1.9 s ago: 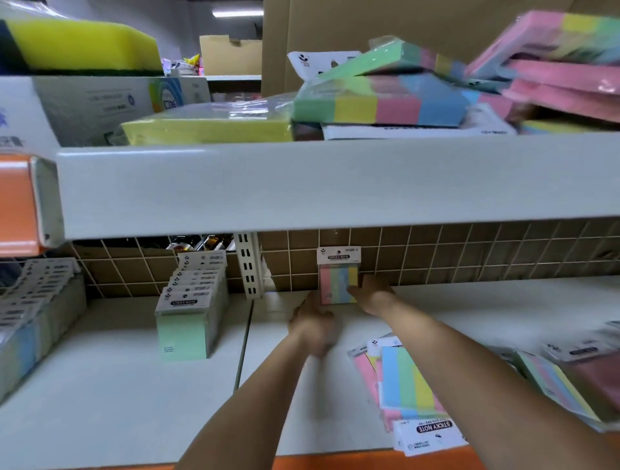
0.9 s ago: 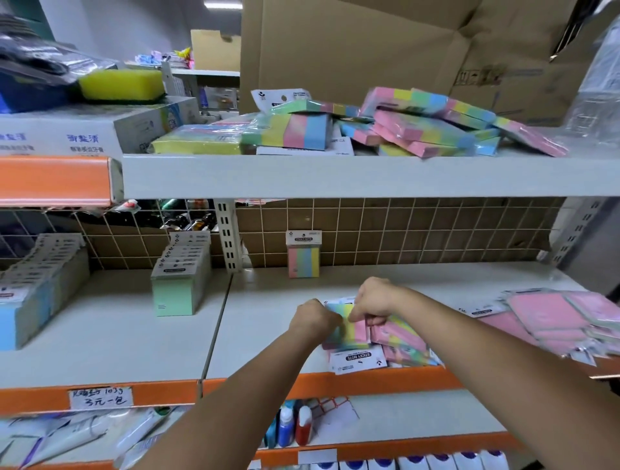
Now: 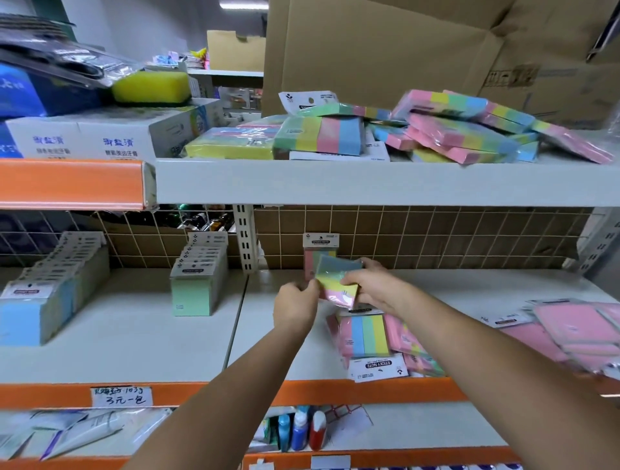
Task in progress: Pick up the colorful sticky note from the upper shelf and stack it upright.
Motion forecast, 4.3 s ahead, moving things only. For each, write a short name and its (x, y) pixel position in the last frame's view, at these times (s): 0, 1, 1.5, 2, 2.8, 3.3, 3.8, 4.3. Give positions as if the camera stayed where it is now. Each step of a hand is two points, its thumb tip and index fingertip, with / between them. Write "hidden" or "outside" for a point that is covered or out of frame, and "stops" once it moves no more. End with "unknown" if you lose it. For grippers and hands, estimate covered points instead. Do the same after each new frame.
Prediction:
striped pastel sticky note pack: (337, 281) (325, 267) (319, 260) (319, 263) (320, 262) (320, 262) hidden hidden
striped pastel sticky note pack: (362, 334) (362, 334) (362, 334) (362, 334) (363, 330) (339, 298) (321, 269) (321, 268)
left hand: (313, 280)/(314, 296) (318, 274)/(304, 252) (312, 276)/(297, 255) (312, 283)/(295, 278) (356, 335)/(345, 338) (324, 303)/(325, 306) (310, 285)/(310, 287) (312, 282)/(303, 266)
right hand: (340, 286)/(345, 264) (337, 272)/(341, 268) (325, 276)/(338, 256) (335, 280)/(334, 281) (366, 313)/(390, 318) (356, 303)/(364, 307) (335, 287)/(331, 289) (324, 286)/(325, 277)

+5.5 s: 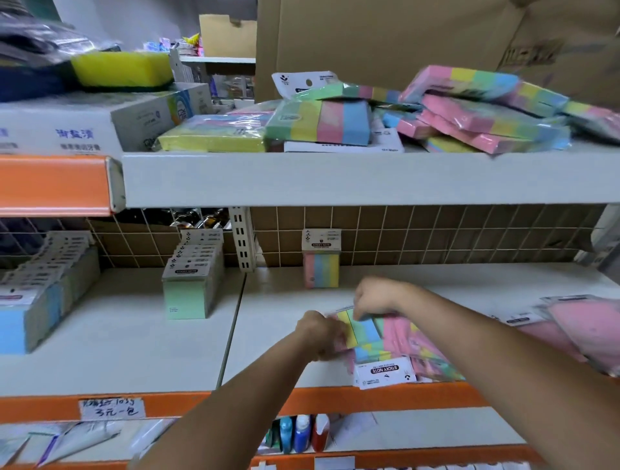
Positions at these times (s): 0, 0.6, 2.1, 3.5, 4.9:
striped pastel sticky note pack: (356, 329) (339, 316) (321, 267) (322, 269) hidden
striped pastel sticky note pack: (373, 351) (373, 351) (373, 351) (381, 328) (324, 282)
left hand: (341, 326)/(330, 333) (340, 324)/(322, 324) (316, 286)/(314, 291) (357, 311)/(350, 313) (320, 294)/(313, 270)
right hand: (359, 318)/(367, 313) (351, 313)/(357, 309) (333, 284)/(331, 284) (398, 328)/(390, 319) (328, 295)/(326, 286)

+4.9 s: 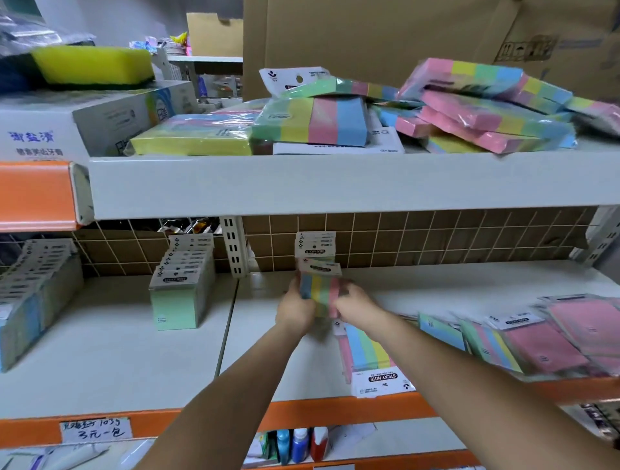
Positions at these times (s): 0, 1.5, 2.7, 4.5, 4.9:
striped pastel sticky note pack: hidden hidden (421, 341) (318, 273) (319, 278)
left hand: (316, 300)/(307, 275) (307, 296)/(291, 285) (389, 322)/(382, 320) unknown
right hand: (323, 300)/(322, 291) (344, 296)/(343, 286) (443, 367)/(426, 314) (325, 305)/(325, 286) (327, 307)/(321, 295)

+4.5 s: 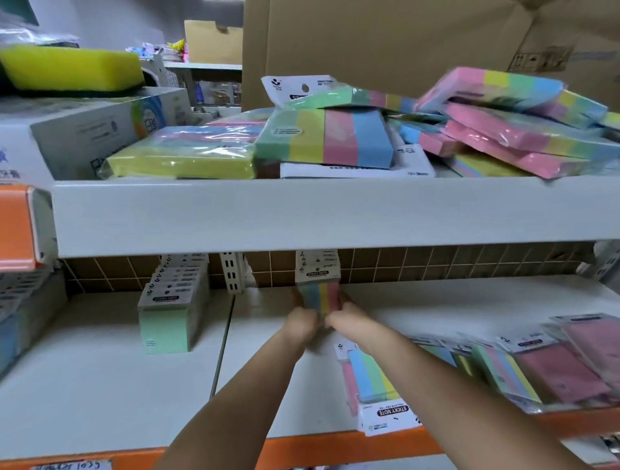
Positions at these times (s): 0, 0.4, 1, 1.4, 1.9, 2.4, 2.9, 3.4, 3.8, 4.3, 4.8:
striped pastel sticky note pack: hidden hidden (432, 377) (430, 370) (418, 370) (355, 329) (323, 305) stops
right hand: (326, 326)/(326, 305) (328, 328)/(322, 314) (375, 333)/(363, 321) (451, 368)/(457, 378) (427, 380)/(450, 374) (377, 328)/(377, 330) (342, 320)/(329, 310) (338, 325)/(326, 308) (333, 329)/(324, 316) (358, 321)/(352, 319) (444, 351)/(445, 361)

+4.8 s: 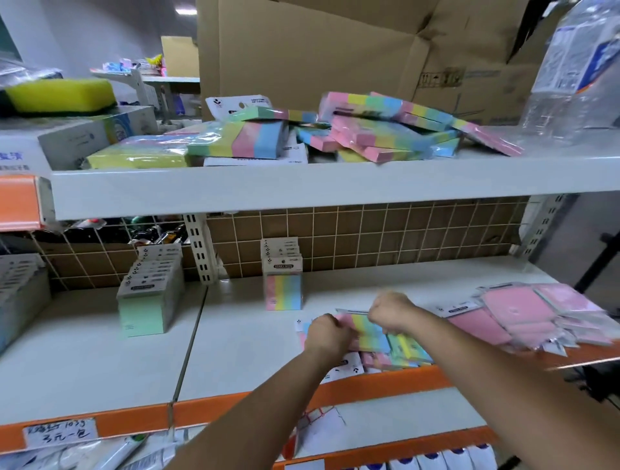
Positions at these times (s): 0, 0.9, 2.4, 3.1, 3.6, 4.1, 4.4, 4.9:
striped pastel sticky note pack: (362, 331) (342, 313) (281, 286) (281, 288) (281, 288) (281, 288) (281, 288) hidden
striped pastel sticky note pack: (312, 335) (312, 335) (312, 335) (327, 342) (327, 345) (327, 347) (312, 335) (282, 296)
left hand: (342, 325)/(342, 333) (327, 327)/(335, 324) (280, 316)/(254, 289) (307, 325)/(303, 333) (309, 340)/(311, 348) (319, 319)/(307, 302) (299, 337)/(298, 330) (273, 312)/(275, 307)
right hand: (381, 315)/(380, 322) (355, 312)/(359, 316) (299, 308)/(295, 300) (347, 313)/(344, 317) (343, 340)/(343, 342) (318, 328)/(313, 321) (309, 316)/(306, 295) (307, 315)/(307, 317)

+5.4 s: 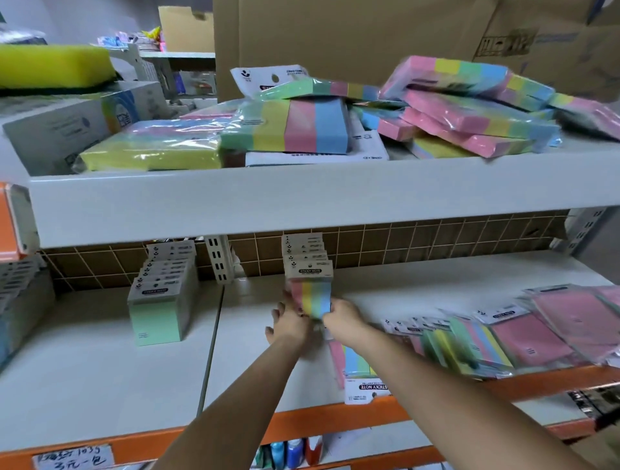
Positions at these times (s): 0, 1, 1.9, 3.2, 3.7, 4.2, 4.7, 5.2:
striped pastel sticky note pack: (359, 365) (359, 365) (357, 357) (306, 300) stops
striped pastel sticky note pack: (337, 360) (337, 360) (337, 360) (337, 360) (337, 360) (337, 360) (367, 376) (372, 388)
left hand: (303, 315)/(282, 291) (323, 335)/(320, 335) (346, 349)/(346, 347) (298, 332)/(301, 309) (304, 335)/(295, 301) (309, 342)/(300, 328) (342, 362)/(347, 364) (343, 369)/(352, 373)
right hand: (327, 318)/(317, 314) (374, 316)/(365, 317) (355, 333)/(331, 308) (332, 313)/(324, 320) (332, 315)/(325, 313) (343, 312)/(337, 302) (377, 353)/(361, 354) (378, 356)/(369, 363)

